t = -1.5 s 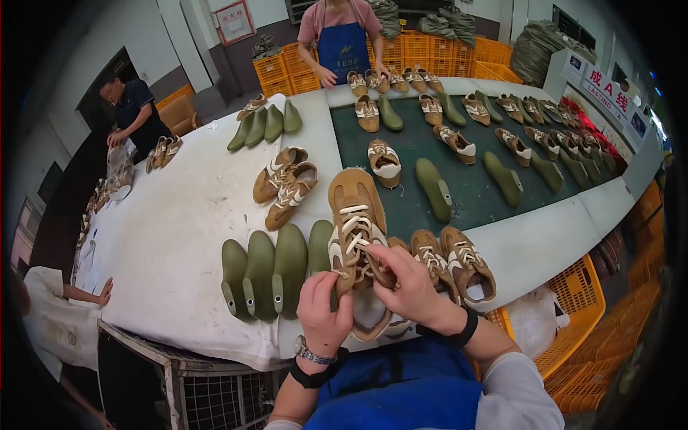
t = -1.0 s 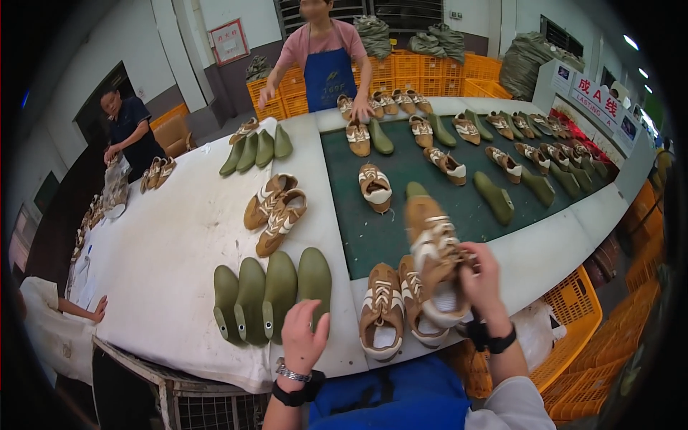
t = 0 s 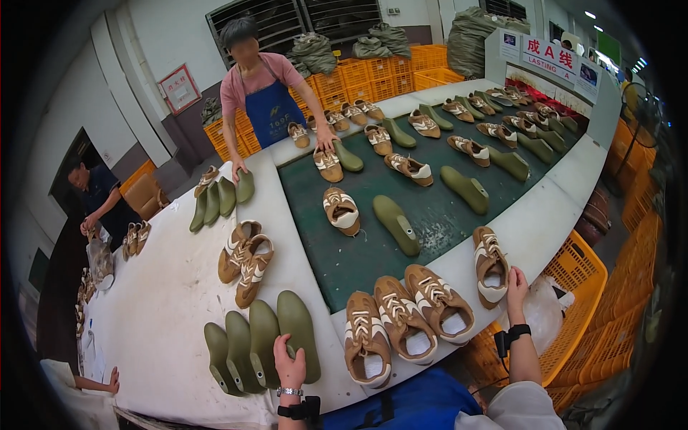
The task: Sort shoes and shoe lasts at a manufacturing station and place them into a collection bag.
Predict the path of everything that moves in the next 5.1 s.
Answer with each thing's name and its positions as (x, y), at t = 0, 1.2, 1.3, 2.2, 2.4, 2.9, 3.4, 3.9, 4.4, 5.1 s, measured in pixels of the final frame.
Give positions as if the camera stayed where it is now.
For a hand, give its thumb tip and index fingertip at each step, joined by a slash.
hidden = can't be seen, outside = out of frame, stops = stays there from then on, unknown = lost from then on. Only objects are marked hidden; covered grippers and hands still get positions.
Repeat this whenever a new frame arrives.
brown sneaker with white stripes: (490, 266) (316, 241) (333, 239) (374, 267) (396, 236) (492, 251) (492, 248) stops
green shoe last: (298, 333) (298, 333) (298, 333) (298, 333) (292, 331) (311, 314) (342, 251) (352, 248) stops
left hand: (301, 351)/(288, 337) (305, 355)/(291, 340) (306, 355)/(292, 341) (310, 350)/(296, 336) (308, 352)/(294, 337) (314, 341)/(297, 318) (341, 264)/(336, 246) (360, 290)/(362, 271) outside outside
right hand: (513, 271)/(511, 267) (323, 245)/(330, 240) (333, 246)/(341, 238) (386, 263)/(392, 262) (421, 241)/(425, 240) (496, 283)/(502, 273) (488, 285)/(499, 272) (488, 280)/(501, 267) (490, 276)/(502, 261) (494, 274)/(507, 258)

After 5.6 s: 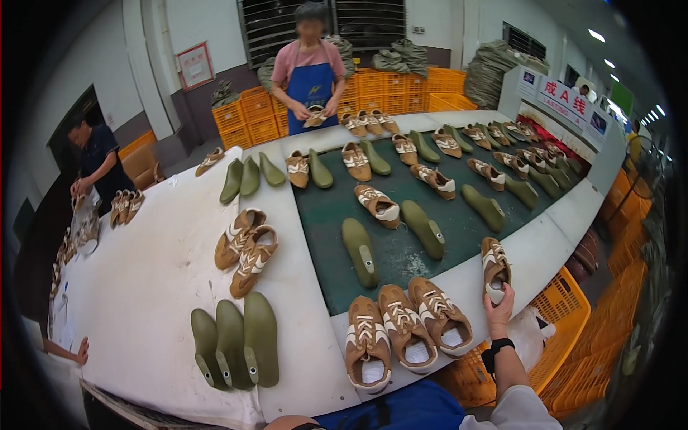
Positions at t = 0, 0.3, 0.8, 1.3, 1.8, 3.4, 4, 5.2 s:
brown sneaker with white stripes: (496, 269) (499, 269) (500, 268) (497, 269) (498, 270) (498, 268) (469, 241) (340, 228)
green shoe last: (359, 252) (359, 252) (359, 252) (359, 252) (359, 252) (359, 252) (359, 252) (376, 243)
green shoe last: (260, 338) (260, 338) (260, 338) (260, 338) (260, 338) (312, 298) (296, 331) (292, 336)
left hand: outside outside outside (254, 352)/(238, 336) (258, 349)/(241, 344) (306, 313)/(301, 294) (296, 352)/(289, 335) (300, 353)/(290, 339)
right hand: (491, 297)/(507, 284) (490, 297)/(507, 285) (486, 298)/(504, 284) (487, 298)/(503, 284) (491, 297)/(507, 284) (491, 301)/(507, 288) (473, 270)/(481, 256) (395, 263)/(385, 251)

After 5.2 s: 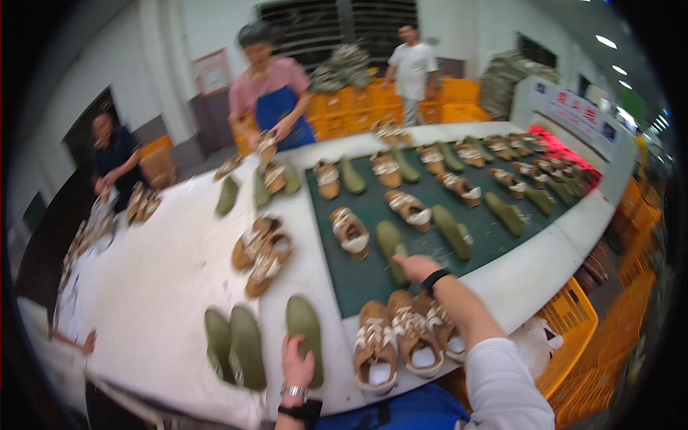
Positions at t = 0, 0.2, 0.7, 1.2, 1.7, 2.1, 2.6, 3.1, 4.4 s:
green shoe last: (391, 249) (406, 252) stops
green shoe last: (304, 335) (307, 338) (307, 338) (307, 338) (331, 334) stops
green shoe last: (246, 346) (246, 346) (246, 341) (298, 335) (298, 334) stops
green shoe last: (219, 344) (219, 344) (217, 333) (268, 343) (268, 338) stops
left hand: (310, 353)/(302, 338) (311, 349)/(295, 333) (221, 350)/(209, 335) (277, 362)/(260, 344) (305, 359)/(286, 341) stops
right hand: (409, 269)/(399, 258) (436, 267)/(427, 252) (432, 375)/(419, 361) (339, 372)/(325, 351) (339, 376)/(317, 353) (327, 356)/(308, 335) (420, 408)/(411, 403) (400, 412)/(391, 406) (394, 411)/(386, 406)

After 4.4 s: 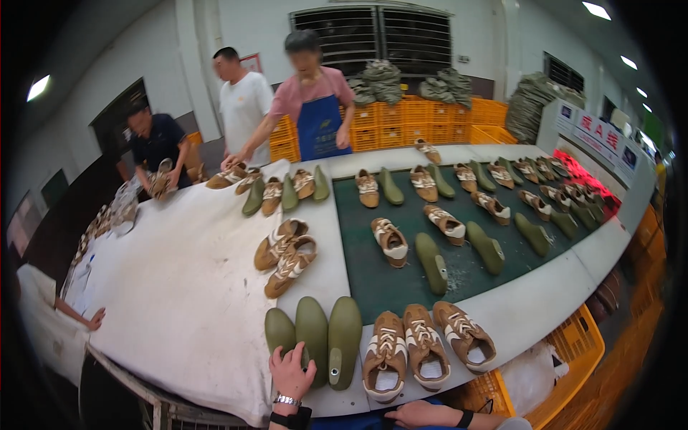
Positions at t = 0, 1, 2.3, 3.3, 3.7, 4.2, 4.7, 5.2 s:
green shoe last: (344, 341) (344, 341) (344, 341) (345, 313) (370, 271) (372, 275) stops
brown sneaker with white stripes: (463, 335) (463, 335) (463, 335) (463, 335) (463, 335) (463, 335) (463, 335) (439, 332)
right hand: (398, 424)/(390, 419) (394, 423)/(384, 415) (429, 379)/(423, 372) (336, 338)/(336, 334) (376, 293)/(373, 291) (381, 301)/(377, 298) outside (460, 337)/(450, 321)

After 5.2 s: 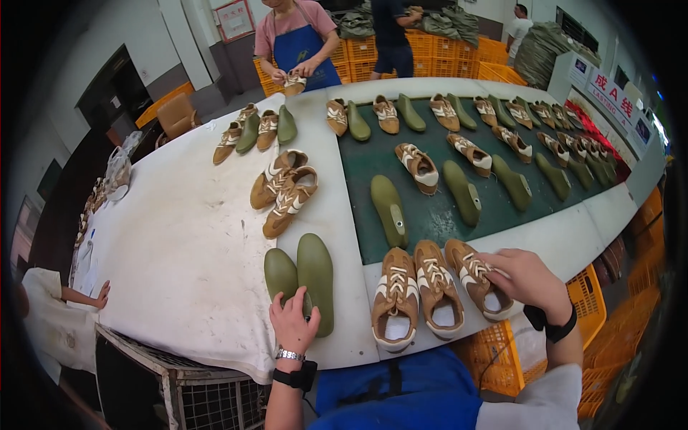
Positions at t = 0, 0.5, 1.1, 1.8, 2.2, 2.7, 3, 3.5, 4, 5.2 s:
brown sneaker with white stripes: (477, 278) (477, 280) (429, 259) (476, 258) (491, 279) (432, 231) (363, 174) stops
left hand: (314, 308)/(303, 288) (314, 307)/(305, 286) (414, 300)/(410, 268) (353, 301)/(354, 277) (387, 332)/(393, 308) (410, 291)/(406, 271) (351, 197)/(343, 188) (357, 206)/(346, 195) (282, 225)/(277, 206) (268, 244)/(267, 223)
right hand: (497, 285)/(487, 265) (499, 284)/(501, 275) (447, 285)/(456, 261) (498, 274)/(499, 259) (507, 287)/(510, 275) (470, 278)/(476, 254) (494, 298)/(499, 286) (493, 305)/(495, 297) (492, 300)/(494, 293) (489, 299)/(491, 293)

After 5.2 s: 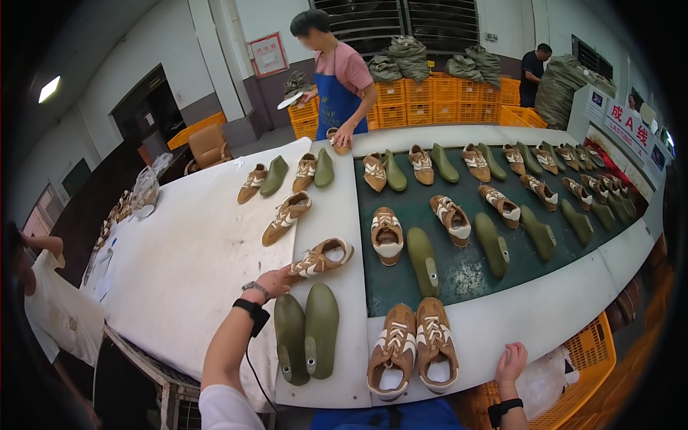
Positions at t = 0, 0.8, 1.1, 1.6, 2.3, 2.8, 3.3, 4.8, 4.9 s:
green shoe last: (320, 330) (339, 334) stops
brown sneaker with white stripes: (318, 260) (312, 261) (312, 261) (312, 261) (312, 261) (312, 261) (312, 261) (380, 259) (425, 291)
brown sneaker with white stripes: (286, 218) (286, 218) (286, 218) (286, 218) (286, 218) (286, 218) (286, 214) (377, 224) (427, 246)
left hand: (291, 291)/(291, 270) (348, 375)/(345, 357) outside/(436, 407) unknown
right hand: (507, 354)/(509, 348) (503, 352)/(504, 346) (503, 351)/(504, 345) (501, 352)/(503, 346) (500, 351)/(501, 346) (501, 352)/(502, 345) (505, 357)/(507, 349) (495, 353)/(499, 344) (507, 346)/(518, 332)

